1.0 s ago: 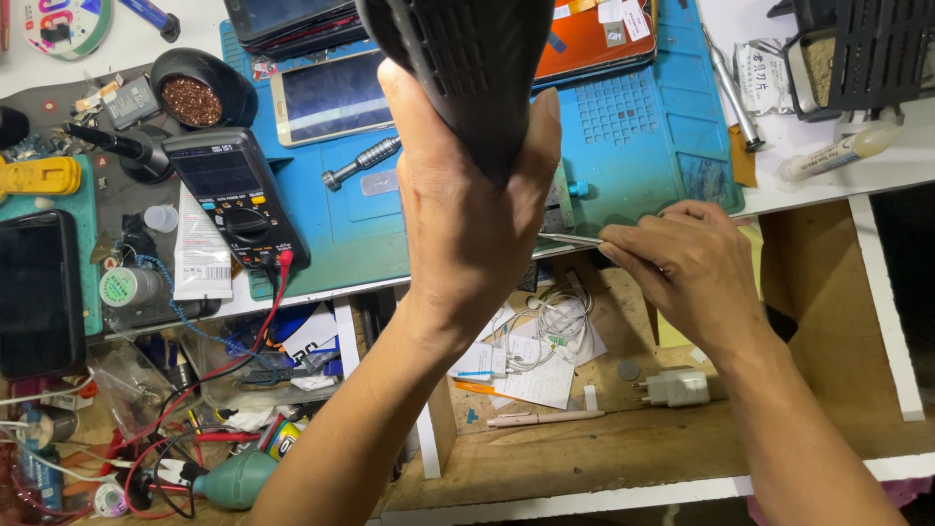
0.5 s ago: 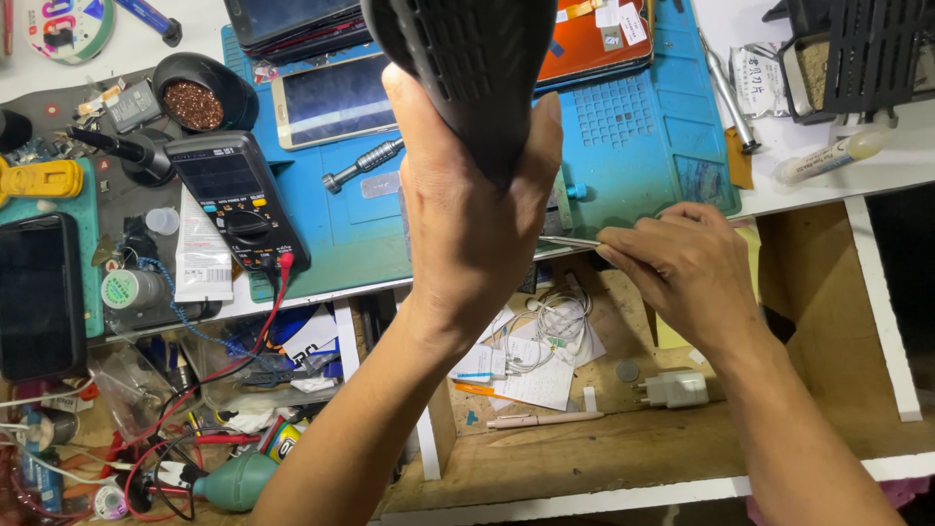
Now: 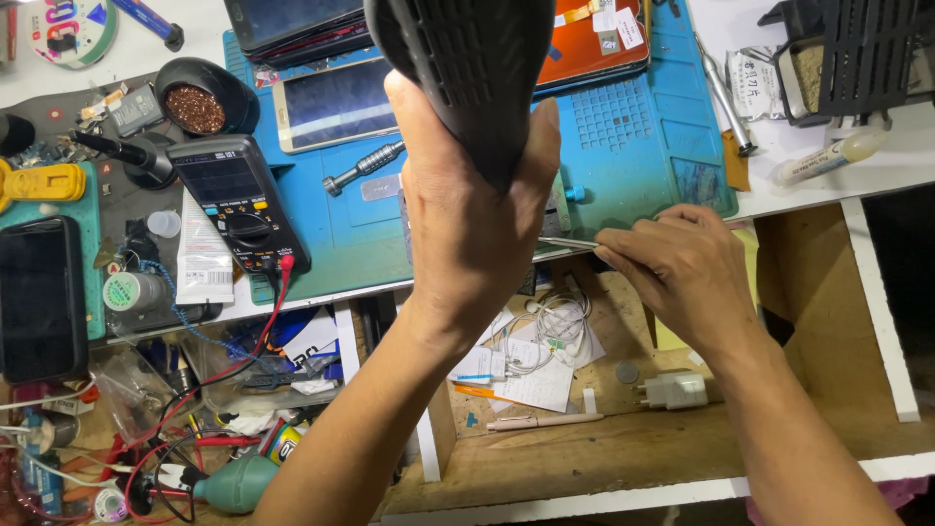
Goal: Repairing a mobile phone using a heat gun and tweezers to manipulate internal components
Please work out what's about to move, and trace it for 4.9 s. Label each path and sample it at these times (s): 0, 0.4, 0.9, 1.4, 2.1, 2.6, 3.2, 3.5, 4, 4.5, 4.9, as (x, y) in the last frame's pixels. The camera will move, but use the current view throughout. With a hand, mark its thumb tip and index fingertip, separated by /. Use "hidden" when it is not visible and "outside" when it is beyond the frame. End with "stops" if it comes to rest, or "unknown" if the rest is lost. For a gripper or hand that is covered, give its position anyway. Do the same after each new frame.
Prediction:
metal tweezers: (590, 245) (591, 246) (593, 245) (598, 237) (604, 232) (604, 229) (606, 229) (606, 230) (599, 245) (606, 234) (615, 223)
right hand: (599, 249)/(599, 247) (599, 251)/(599, 247) (601, 249)/(602, 246) (607, 246)/(606, 235) (611, 243)/(612, 228) (612, 241)/(614, 230) (613, 240)/(613, 229) (615, 240)/(615, 230) (607, 255)/(605, 241) (615, 245)/(613, 233) (624, 235)/(621, 225)

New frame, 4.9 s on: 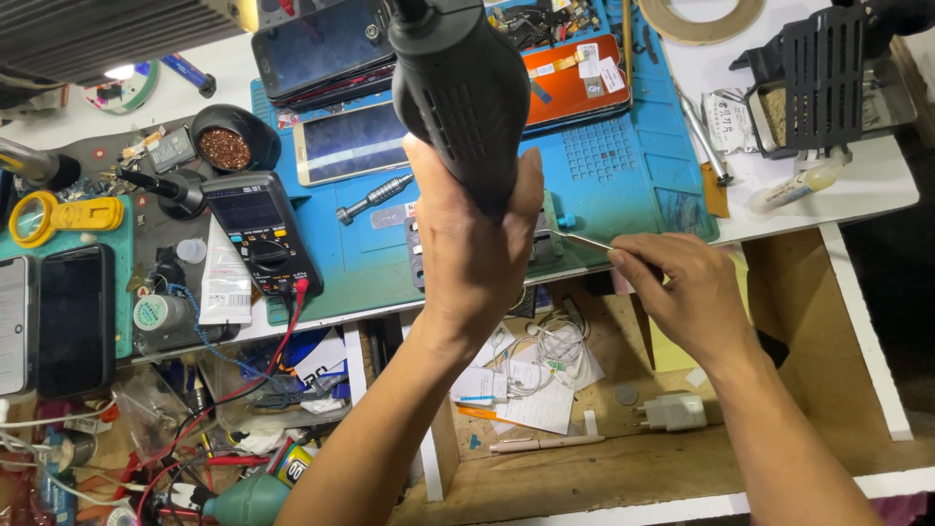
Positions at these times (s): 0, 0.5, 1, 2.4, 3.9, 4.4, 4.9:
metal tweezers: (605, 247) (606, 247) (606, 246) (609, 243) (582, 268) stops
right hand: (613, 258)/(611, 249) (614, 256)/(611, 249) (615, 256)/(613, 245) (618, 254)/(614, 245) (589, 273)/(589, 270) stops

